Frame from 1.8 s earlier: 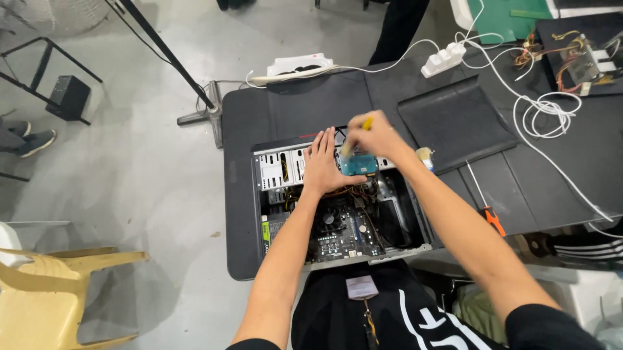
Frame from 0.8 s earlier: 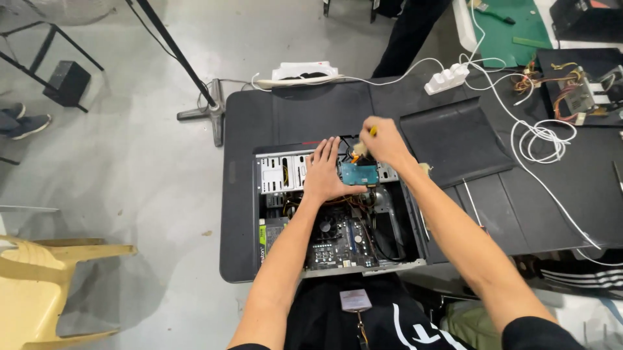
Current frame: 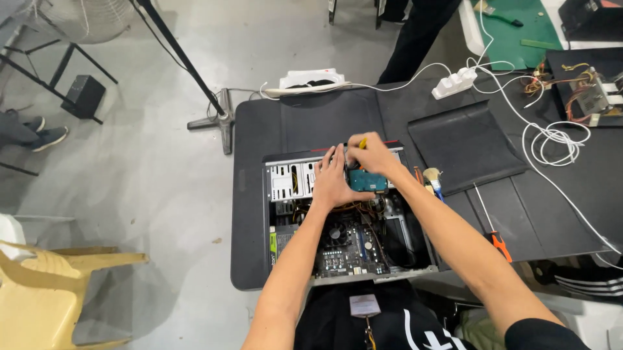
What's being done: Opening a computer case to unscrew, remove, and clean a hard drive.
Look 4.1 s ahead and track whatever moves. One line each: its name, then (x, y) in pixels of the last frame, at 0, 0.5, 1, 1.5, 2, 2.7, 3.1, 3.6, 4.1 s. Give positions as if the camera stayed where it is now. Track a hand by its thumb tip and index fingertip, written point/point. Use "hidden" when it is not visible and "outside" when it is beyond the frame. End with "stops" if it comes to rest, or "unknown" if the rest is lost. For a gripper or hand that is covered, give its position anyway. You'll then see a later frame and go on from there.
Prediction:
paintbrush with blue and yellow handle: (358, 152) (362, 146) (385, 143) (382, 137) (381, 149) (382, 150) (369, 150) (371, 150) (366, 141)
left hand: (375, 199)/(342, 146) (375, 200)/(343, 144) (376, 199)/(356, 153) (376, 198)/(355, 154) (376, 199)/(357, 154) (375, 199)/(355, 153) (375, 198)/(356, 153) (375, 196)/(349, 146) (374, 196)/(347, 144)
right hand: (349, 154)/(350, 161) (357, 150)/(356, 155) (377, 141)/(379, 149) (375, 135)/(378, 142) (374, 147)/(378, 151) (376, 144)/(378, 156) (351, 150)/(370, 164) (362, 134)/(361, 152) (360, 122)/(363, 146)

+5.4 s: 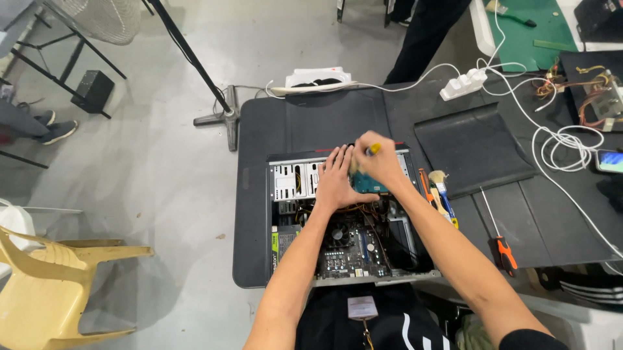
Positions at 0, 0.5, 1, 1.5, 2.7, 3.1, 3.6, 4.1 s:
paintbrush with blue and yellow handle: (365, 157) (366, 153) (364, 150) (374, 147) (369, 140) (386, 138) (385, 139) (369, 153)
right hand: (356, 145)/(362, 156) (359, 138)/(367, 151) (354, 137)/(362, 148) (365, 132)/(374, 148) (357, 126)/(367, 139) (374, 131)/(380, 140) (371, 133)/(379, 142) (358, 144)/(361, 151)

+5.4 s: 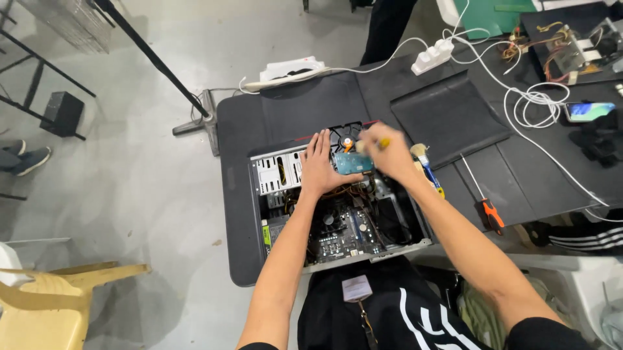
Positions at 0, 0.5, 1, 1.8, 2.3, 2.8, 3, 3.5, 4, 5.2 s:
paintbrush with blue and yellow handle: (373, 145) (442, 202) (481, 183) (423, 253) (459, 205) (467, 171) (496, 160) (436, 143) (367, 150) (372, 142)
hard drive with blue-green circuit board: (350, 151) (352, 143) (370, 148) (378, 199) (374, 213) (359, 213) (348, 156) (369, 145) (354, 151) (350, 153)
left hand: (363, 179)/(328, 130) (385, 142)/(330, 126) (349, 129)/(393, 137) (349, 174)/(407, 166) (358, 200)/(380, 156) (355, 187)/(360, 160) (364, 160)/(331, 133) (379, 164)/(366, 119) (361, 176)/(340, 123) (357, 178)/(336, 130)
right hand: (365, 141)/(367, 145) (438, 197)/(442, 200) (474, 177)/(485, 172) (397, 261)/(404, 259) (476, 188)/(455, 203) (478, 152)/(466, 174) (508, 149)/(506, 157) (438, 132)/(424, 137) (359, 158)/(364, 152) (366, 150)/(371, 147)

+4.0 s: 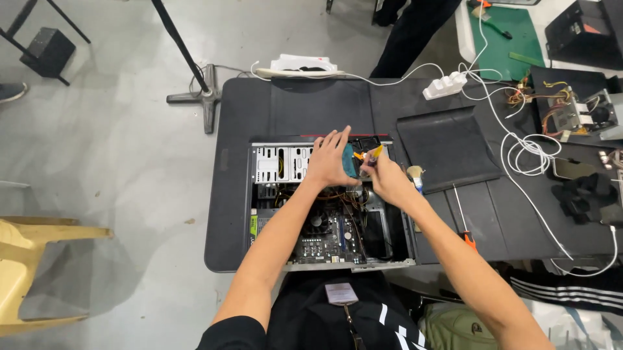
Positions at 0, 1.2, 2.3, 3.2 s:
paintbrush with blue and yellow handle: (372, 159) (378, 153) (366, 148) (376, 144)

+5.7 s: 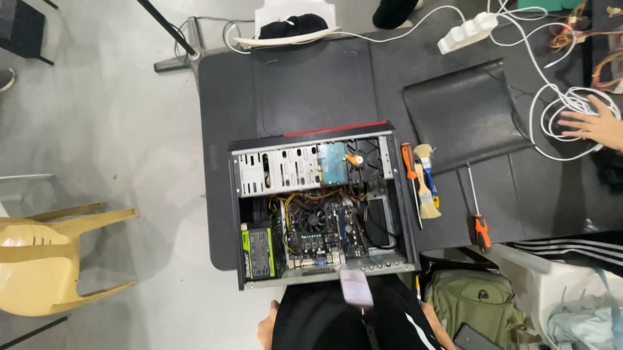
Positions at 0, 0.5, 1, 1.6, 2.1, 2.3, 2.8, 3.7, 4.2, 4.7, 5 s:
paintbrush with blue and yellow handle: (418, 289) (437, 294) (413, 174) (374, 158) (384, 165) (396, 156) (401, 158) (368, 158) (377, 164) (346, 170) (353, 171)
right hand: (415, 323)/(418, 335) (429, 302)/(431, 310) (402, 171)/(402, 171) (356, 160)/(364, 166) (371, 161)/(374, 168) (380, 158)/(382, 163) (380, 156)/(383, 164) (360, 149)/(369, 161) (366, 150)/(368, 170) (339, 163)/(347, 172) (344, 157)/(349, 169)

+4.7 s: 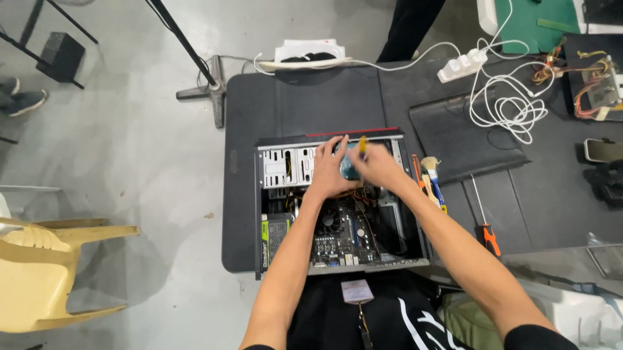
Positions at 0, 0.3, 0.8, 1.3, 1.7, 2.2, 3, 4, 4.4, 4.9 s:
paintbrush with blue and yellow handle: (362, 157) (369, 157) (378, 152) (384, 144) (380, 150) (386, 158) (381, 151) (342, 143) (333, 142) (335, 138)
left hand: (361, 187)/(349, 139) (360, 188)/(347, 138) (361, 187)/(348, 139) (358, 188)/(347, 141) (359, 188)/(347, 140) (359, 188)/(347, 140) (358, 185)/(340, 134) stops
right hand: (355, 149)/(363, 159) (360, 144)/(364, 156) (365, 138)/(373, 153) (372, 132)/(380, 149) (376, 144)/(383, 152) (377, 148)/(383, 158) (364, 143)/(372, 159) (328, 135)/(340, 145) (320, 141)/(334, 148) (323, 136)/(337, 142)

